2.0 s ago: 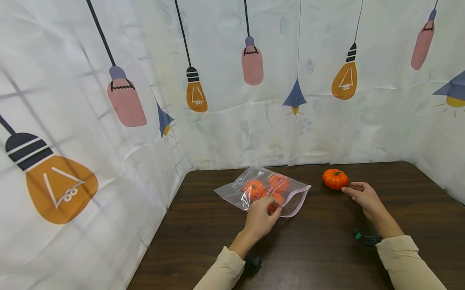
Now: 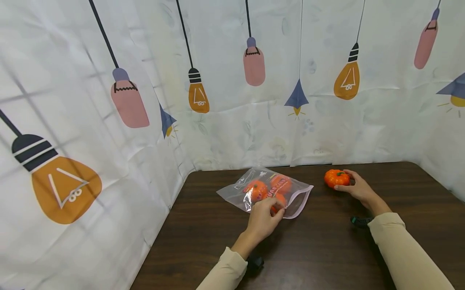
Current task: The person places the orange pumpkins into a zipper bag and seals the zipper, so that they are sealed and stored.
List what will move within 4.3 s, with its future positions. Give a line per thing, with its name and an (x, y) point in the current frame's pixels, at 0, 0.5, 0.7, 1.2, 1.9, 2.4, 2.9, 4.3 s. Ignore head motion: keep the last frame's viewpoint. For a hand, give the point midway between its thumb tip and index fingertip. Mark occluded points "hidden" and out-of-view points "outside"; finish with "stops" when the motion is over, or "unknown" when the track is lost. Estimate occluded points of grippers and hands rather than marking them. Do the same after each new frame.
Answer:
small orange pumpkin: (337, 179) (339, 181) (340, 181) (340, 187) (327, 192) (318, 196) (313, 203) (300, 203)
right hand: (336, 178) (337, 179) (338, 180) (339, 186) (326, 191) (316, 195) (311, 202) (299, 203)

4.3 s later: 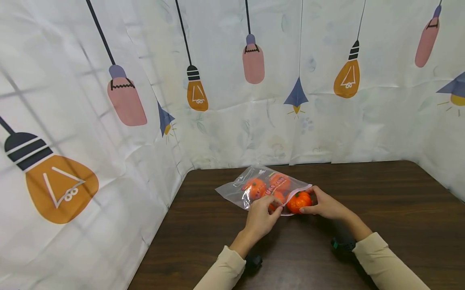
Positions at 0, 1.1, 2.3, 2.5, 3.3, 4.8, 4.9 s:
small orange pumpkin: (299, 202) (295, 199) (281, 192) (280, 191) (280, 192) (285, 191) (285, 191)
left hand: (276, 209) (277, 209) (278, 211) (279, 212) (281, 214) (289, 232) (288, 231)
right hand: (298, 202) (298, 203) (288, 205) (287, 204) (294, 193) (299, 193) (299, 193)

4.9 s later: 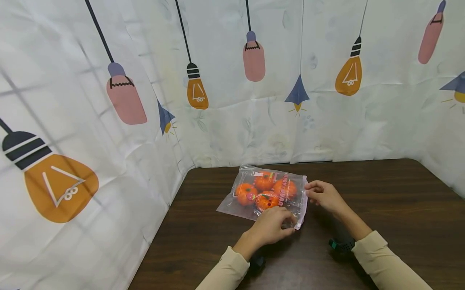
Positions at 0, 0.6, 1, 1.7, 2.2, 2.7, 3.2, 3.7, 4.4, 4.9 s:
left hand: (289, 230) (290, 221) (288, 217) (287, 215) (287, 214) (286, 213) (288, 214) (289, 216) (291, 218) (294, 222)
right hand: (300, 192) (301, 201) (295, 217) (291, 215) (290, 215) (292, 215) (297, 215) (298, 211) (299, 206) (303, 204)

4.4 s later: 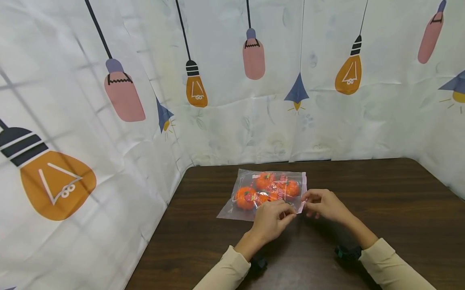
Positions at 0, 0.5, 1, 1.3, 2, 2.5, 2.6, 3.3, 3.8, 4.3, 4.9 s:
clear plastic zipper bag: (264, 194) (267, 194) (273, 194) (276, 192) (282, 192) (286, 192) (286, 192) (292, 192) (292, 193) (285, 191) (280, 192)
small orange pumpkin: (288, 188) (291, 189) (297, 191) (301, 191) (308, 191) (312, 192) (312, 192) (318, 193) (318, 193) (308, 188) (302, 185)
left hand: (290, 217) (293, 221) (294, 223) (295, 224) (297, 226) (297, 227) (297, 227) (298, 229) (297, 230) (295, 227) (290, 225)
right hand: (298, 205) (302, 203) (306, 200) (310, 197) (318, 194) (324, 192) (325, 192) (335, 189) (334, 186) (316, 190) (308, 196)

